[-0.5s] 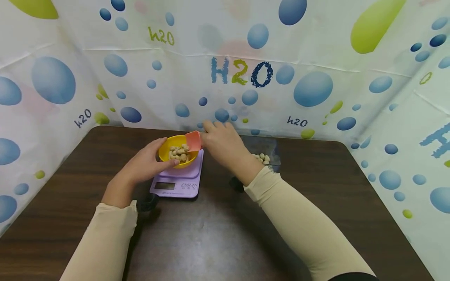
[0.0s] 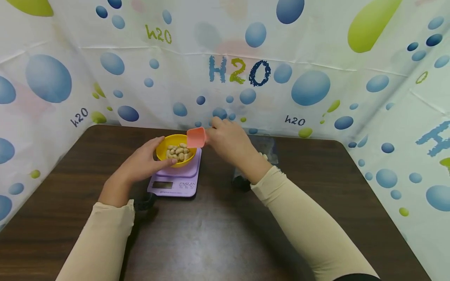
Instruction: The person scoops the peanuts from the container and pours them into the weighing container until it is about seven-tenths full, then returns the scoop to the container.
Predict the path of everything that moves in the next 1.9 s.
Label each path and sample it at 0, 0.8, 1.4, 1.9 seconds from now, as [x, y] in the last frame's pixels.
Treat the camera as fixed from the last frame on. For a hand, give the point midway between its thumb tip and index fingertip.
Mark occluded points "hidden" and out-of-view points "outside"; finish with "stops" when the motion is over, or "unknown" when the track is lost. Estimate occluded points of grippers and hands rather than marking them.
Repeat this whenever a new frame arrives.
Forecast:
pink plastic scoop: [197, 137] [254, 134] [255, 153] [251, 160]
right hand: [199, 139] [262, 139] [260, 152] [254, 154]

